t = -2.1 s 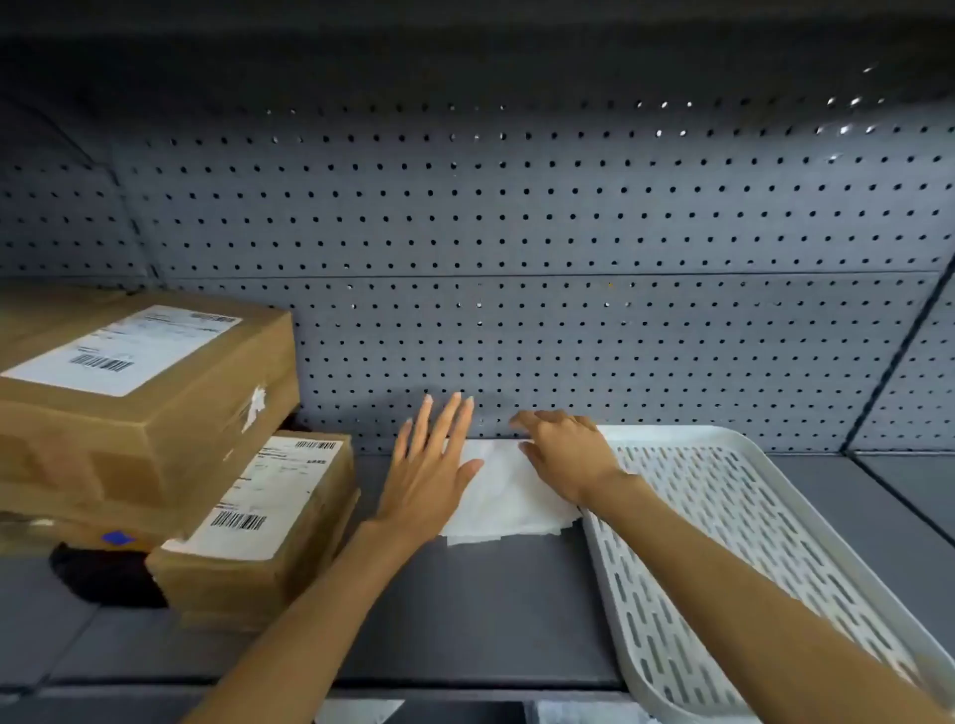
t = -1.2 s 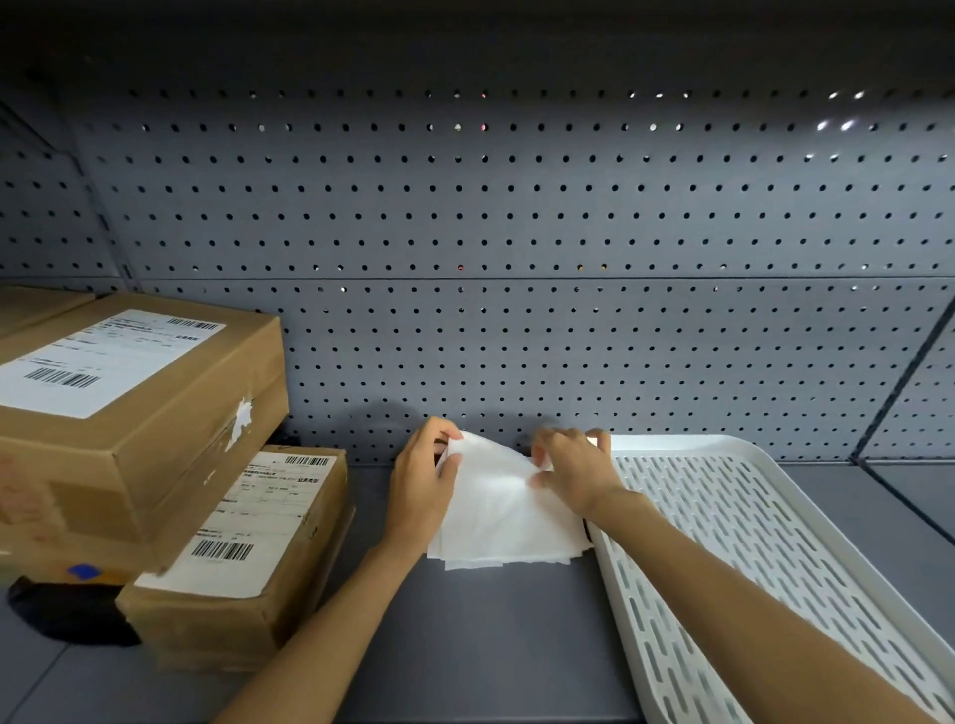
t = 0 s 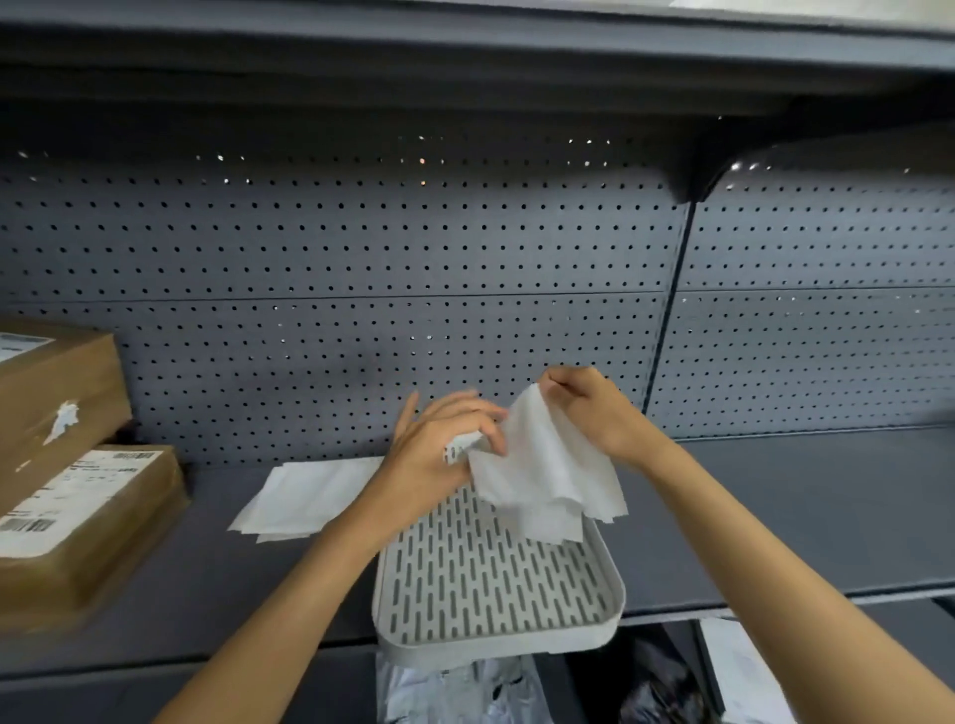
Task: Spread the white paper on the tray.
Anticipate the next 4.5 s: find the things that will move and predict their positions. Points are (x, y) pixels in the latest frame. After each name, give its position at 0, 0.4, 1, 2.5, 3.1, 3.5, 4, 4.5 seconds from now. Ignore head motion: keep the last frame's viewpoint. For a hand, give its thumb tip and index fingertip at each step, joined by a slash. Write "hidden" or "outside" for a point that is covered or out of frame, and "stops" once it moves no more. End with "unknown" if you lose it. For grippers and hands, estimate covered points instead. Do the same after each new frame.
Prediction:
white paper sheet: (546, 467) (525, 504) (514, 544) (500, 546) (543, 562) (528, 474) (493, 592) (484, 571)
left hand: (493, 464)/(502, 456) (518, 412)/(501, 443) (553, 474)/(494, 465) (585, 597)/(585, 589) (469, 509)/(489, 496) (484, 372)/(456, 413) (427, 403)/(401, 431) (414, 448)/(403, 441)
right hand: (553, 384)/(560, 413) (603, 344)/(558, 401) (578, 518)/(576, 437) (635, 589)/(615, 572) (662, 476)/(614, 463) (728, 359)/(673, 342) (627, 380)/(597, 367) (567, 439)/(544, 416)

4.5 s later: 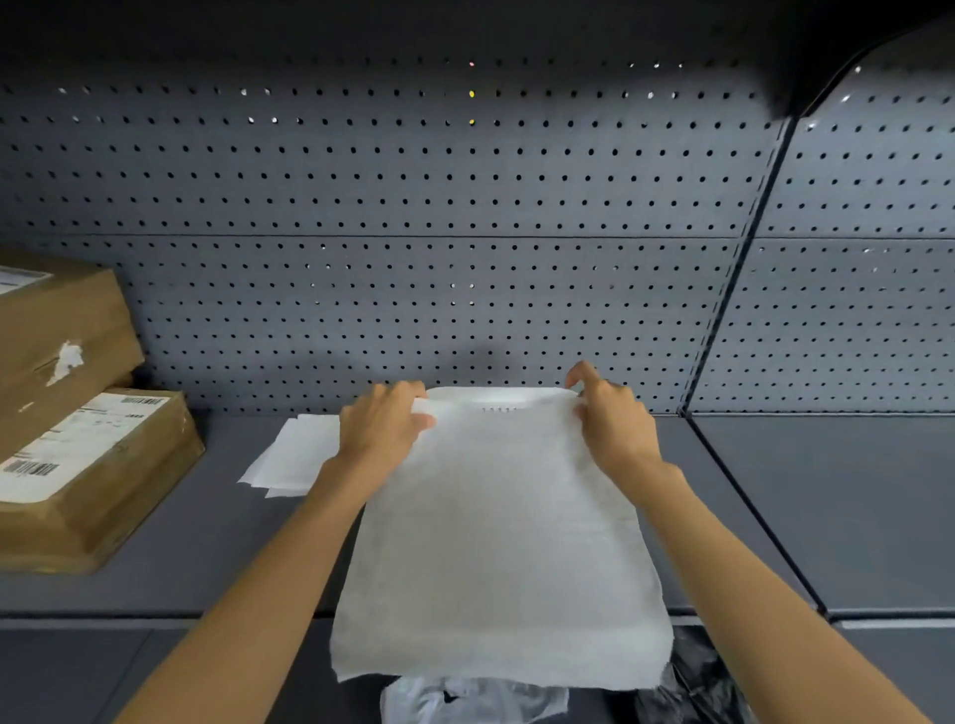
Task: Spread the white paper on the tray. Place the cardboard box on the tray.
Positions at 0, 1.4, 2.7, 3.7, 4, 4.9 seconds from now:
white paper sheet: (501, 540) (508, 524) (504, 492) stops
small worn cardboard box with label: (87, 475) (87, 475) (87, 475) (87, 475) (68, 494) (102, 472)
left hand: (429, 409)/(419, 401) (490, 463)/(468, 420) outside/(28, 322) outside outside outside
right hand: (602, 408)/(578, 381) (529, 443)/(549, 412) (50, 309)/(57, 332) outside (42, 420)/(92, 374) (84, 448)/(154, 407)

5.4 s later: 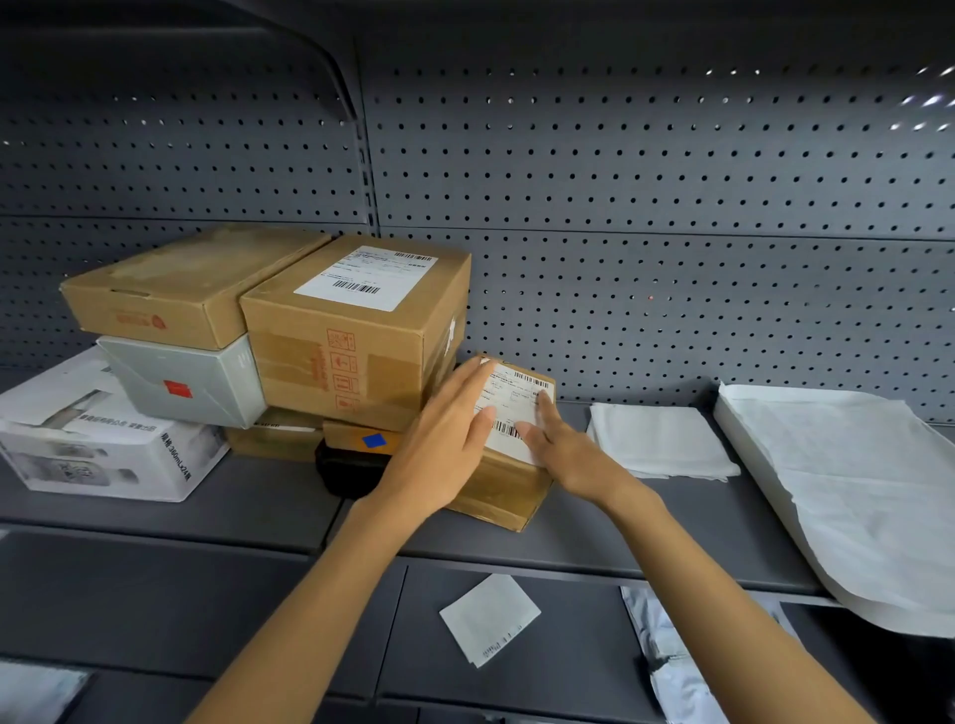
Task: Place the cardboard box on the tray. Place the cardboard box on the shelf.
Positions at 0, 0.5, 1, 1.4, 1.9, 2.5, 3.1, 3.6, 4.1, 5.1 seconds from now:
small worn cardboard box with label: (504, 448) (519, 393) (555, 362) (516, 374) (526, 375) (587, 390) (729, 370) (838, 408) (798, 471) (843, 456)
left hand: (488, 406)/(493, 358) (487, 380)/(477, 340) (577, 410)/(480, 279) (509, 337)/(470, 245) (521, 332)/(484, 245) (625, 332)/(588, 262) (893, 291)/(810, 219) (926, 338)/(916, 335) (912, 420)/(901, 427) (760, 384)/(811, 371)
right hand: (521, 418)/(542, 387) (535, 383)/(556, 343) (636, 306)/(628, 299) (601, 289)/(543, 299) (598, 287)/(544, 298) (694, 291)/(667, 267) outside/(904, 243) outside (943, 408)/(905, 398) (840, 339)/(891, 386)

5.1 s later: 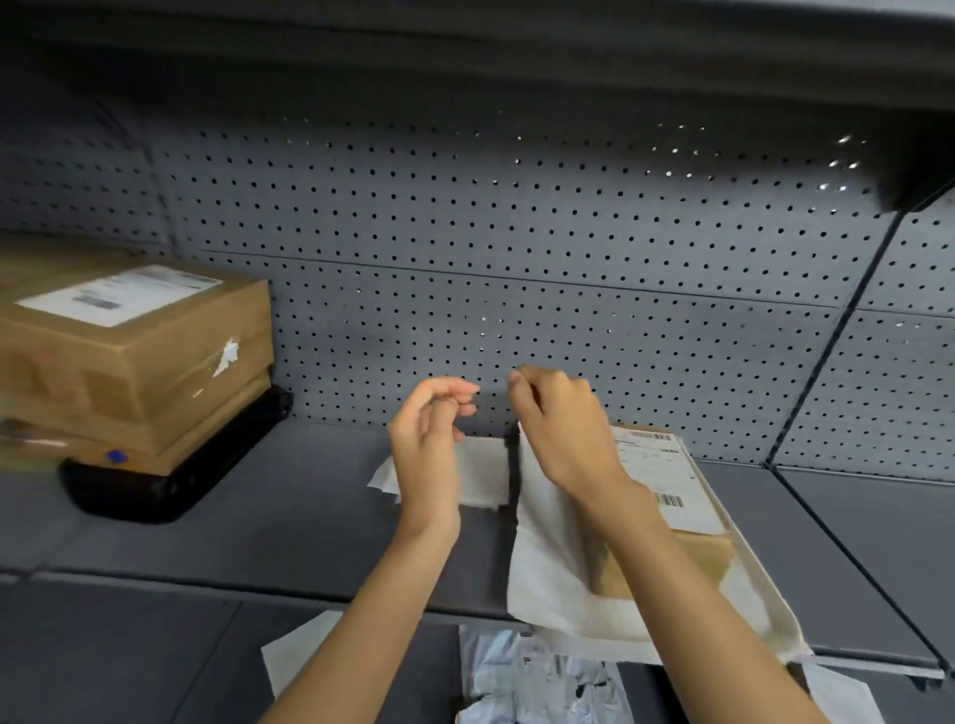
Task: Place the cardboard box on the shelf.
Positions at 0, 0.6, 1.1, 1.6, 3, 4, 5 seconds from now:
large cardboard box with red print: (134, 351) (134, 351) (213, 361) (200, 353) (712, 482) outside outside
left hand: (445, 412)/(473, 401) (72, 287)/(100, 266) outside outside (675, 482)/(611, 433) outside outside
right hand: (515, 373)/(535, 417) (177, 299)/(160, 294) (73, 314)/(107, 313) (52, 333)/(170, 297) (943, 549)/outside outside outside

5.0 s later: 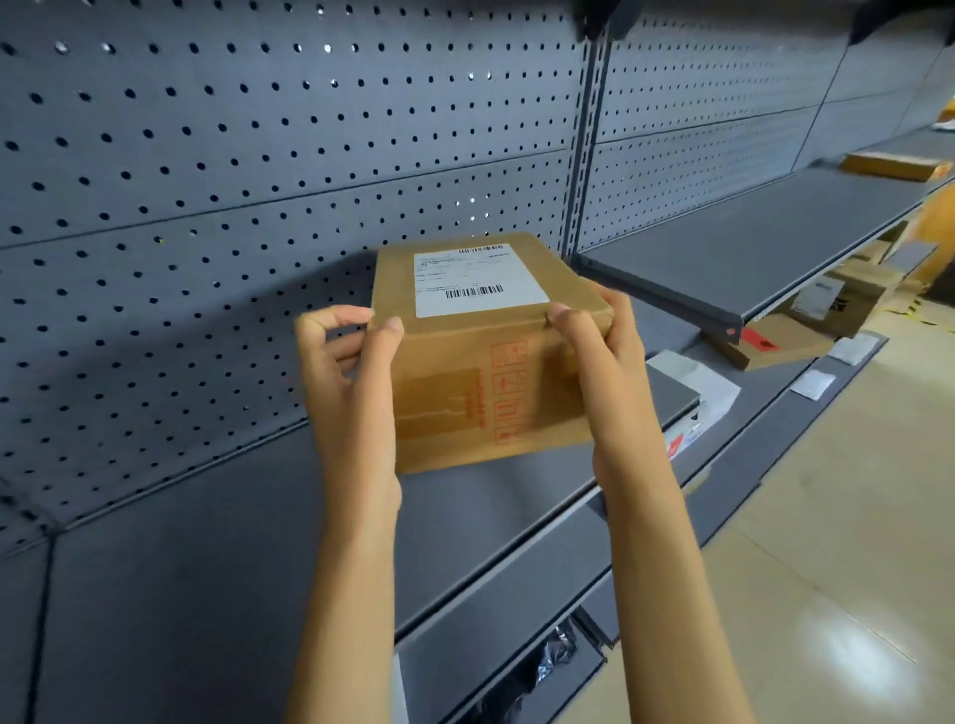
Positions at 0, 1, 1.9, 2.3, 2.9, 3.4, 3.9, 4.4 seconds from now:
large cardboard box with red print: (480, 348) (559, 351) (539, 368) stops
left hand: (393, 316)/(371, 317) (511, 362)/(517, 339) outside unknown
right hand: (555, 308)/(560, 287) (615, 318)/(603, 295) (281, 534)/(263, 606) unknown

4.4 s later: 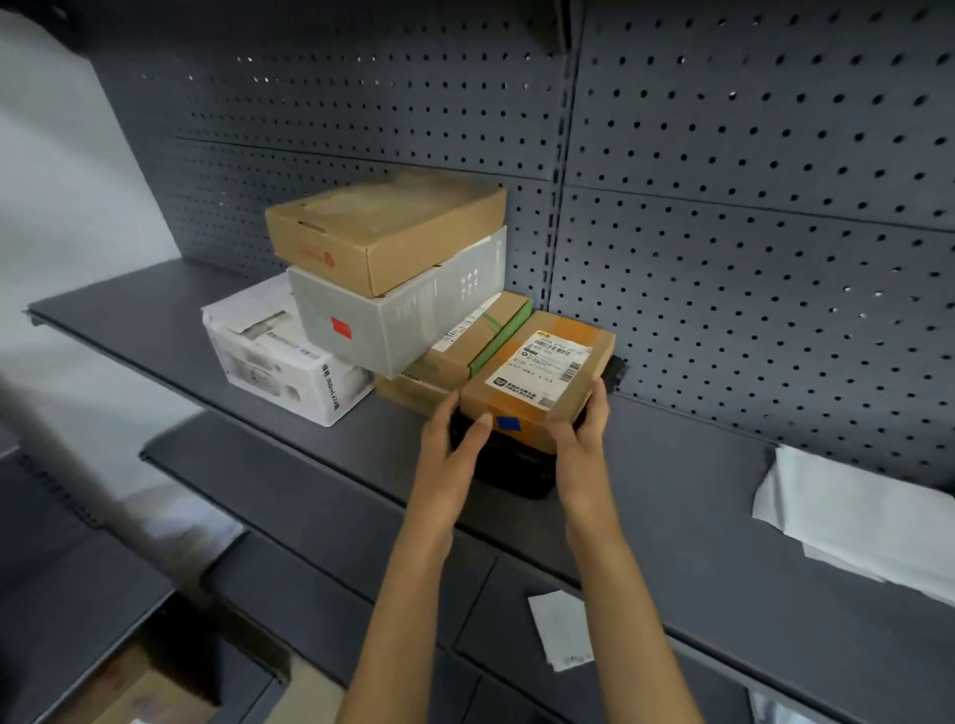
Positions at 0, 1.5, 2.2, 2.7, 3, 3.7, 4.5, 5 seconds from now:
orange-taped box with black parcel: (537, 385) outside hidden hidden hidden hidden hidden hidden
left hand: (489, 410)/(468, 380) outside unknown
right hand: (550, 416)/(592, 372) outside unknown

